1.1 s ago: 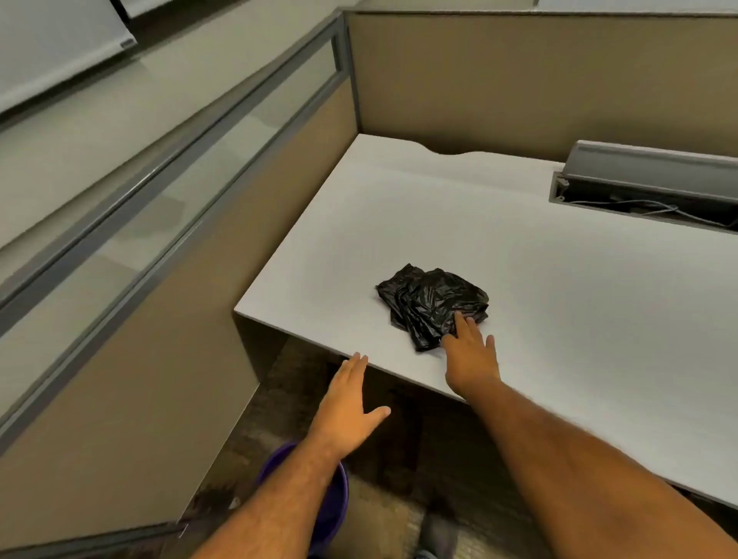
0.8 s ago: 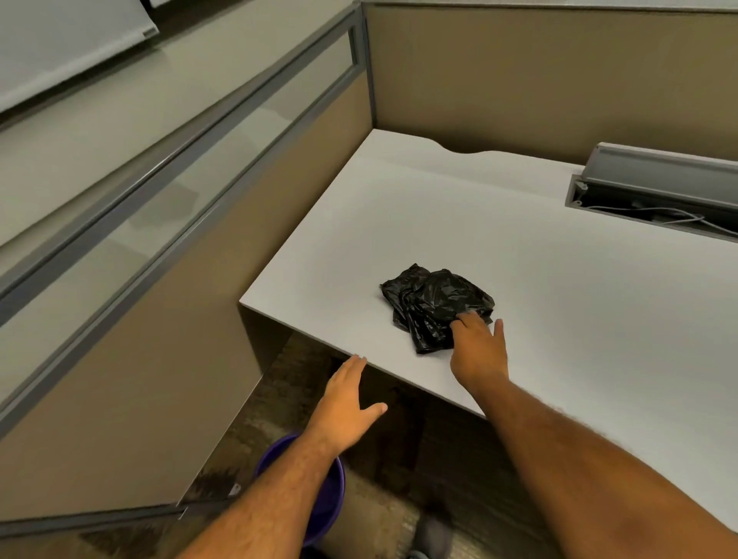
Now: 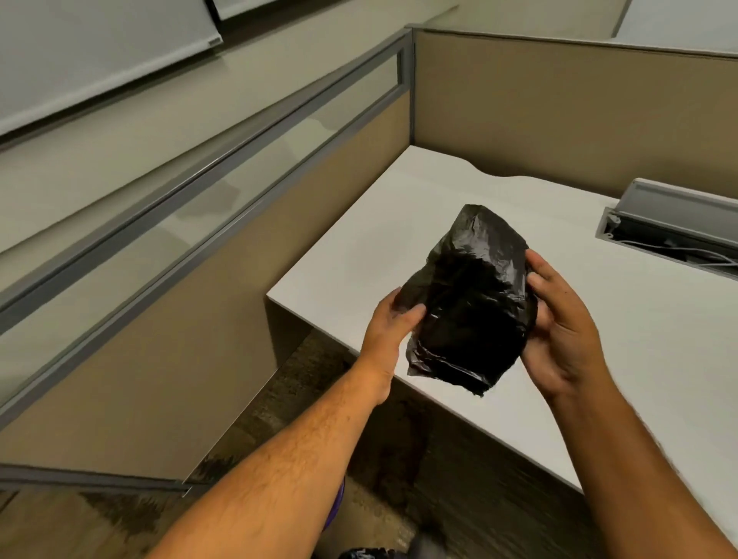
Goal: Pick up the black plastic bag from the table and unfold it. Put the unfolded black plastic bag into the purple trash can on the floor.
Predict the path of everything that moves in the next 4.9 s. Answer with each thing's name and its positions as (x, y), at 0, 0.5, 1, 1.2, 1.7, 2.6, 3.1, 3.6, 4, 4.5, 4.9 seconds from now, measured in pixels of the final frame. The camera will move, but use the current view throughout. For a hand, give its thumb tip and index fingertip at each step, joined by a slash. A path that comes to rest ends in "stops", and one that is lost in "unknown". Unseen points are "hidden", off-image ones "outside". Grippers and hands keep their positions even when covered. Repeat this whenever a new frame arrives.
black plastic bag: (473, 300) (345, 345) (253, 385) (223, 408) (151, 450) (148, 505) (168, 485) (168, 527) (225, 524) (228, 541) (228, 524)
left hand: (421, 309)/(421, 302) (324, 328)/(325, 326) (161, 344)/(176, 352) (101, 358)/(131, 370) (132, 429)/(145, 407) (118, 455)/(111, 470) (99, 416)/(107, 422) (157, 489)/(148, 496) (173, 505)/(173, 512) (150, 534)/(151, 529) (178, 546)/(172, 490)
right hand: (520, 279)/(514, 258) (405, 332)/(413, 329) (299, 403)/(304, 392) (309, 405)/(319, 403) (129, 485)/(180, 441) (208, 449)/(207, 446) (227, 528)/(248, 480) (260, 511)/(225, 493) (246, 536)/(293, 468) (308, 541)/(284, 535) outside/(284, 510)

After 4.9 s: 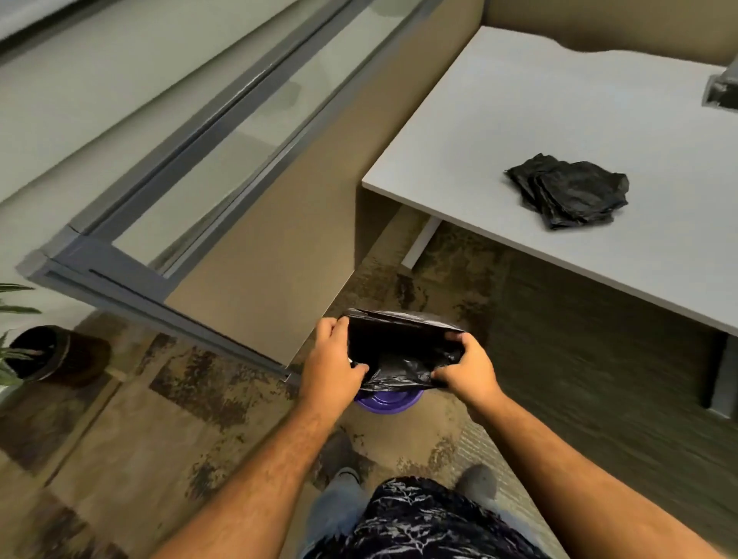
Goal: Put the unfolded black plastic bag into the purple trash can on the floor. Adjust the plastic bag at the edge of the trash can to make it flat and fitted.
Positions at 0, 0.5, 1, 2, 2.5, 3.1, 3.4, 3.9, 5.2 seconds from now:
black plastic bag: (401, 352) (378, 375) (390, 369) (387, 367) (388, 375) (387, 370) (387, 369) (386, 370) (449, 362)
purple trash can: (387, 392) (387, 392) (387, 392) (387, 392) (387, 392) (387, 392) (389, 373) (387, 373) (449, 364)
left hand: (366, 366)/(351, 323) (355, 366)/(356, 338) (367, 365)/(365, 338) (351, 393)/(339, 385) (344, 407)/(347, 403) (333, 388)/(334, 378) (348, 362)/(344, 360) (344, 367)/(349, 366) (413, 359)/(413, 361)
right hand: (435, 381)/(444, 343) (411, 391)/(409, 372) (420, 373)/(428, 355) (421, 406)/(432, 387) (414, 415)/(417, 408) (415, 419)/(419, 416) (425, 388)/(424, 389) (413, 386)/(423, 385) (472, 400)/(481, 389)

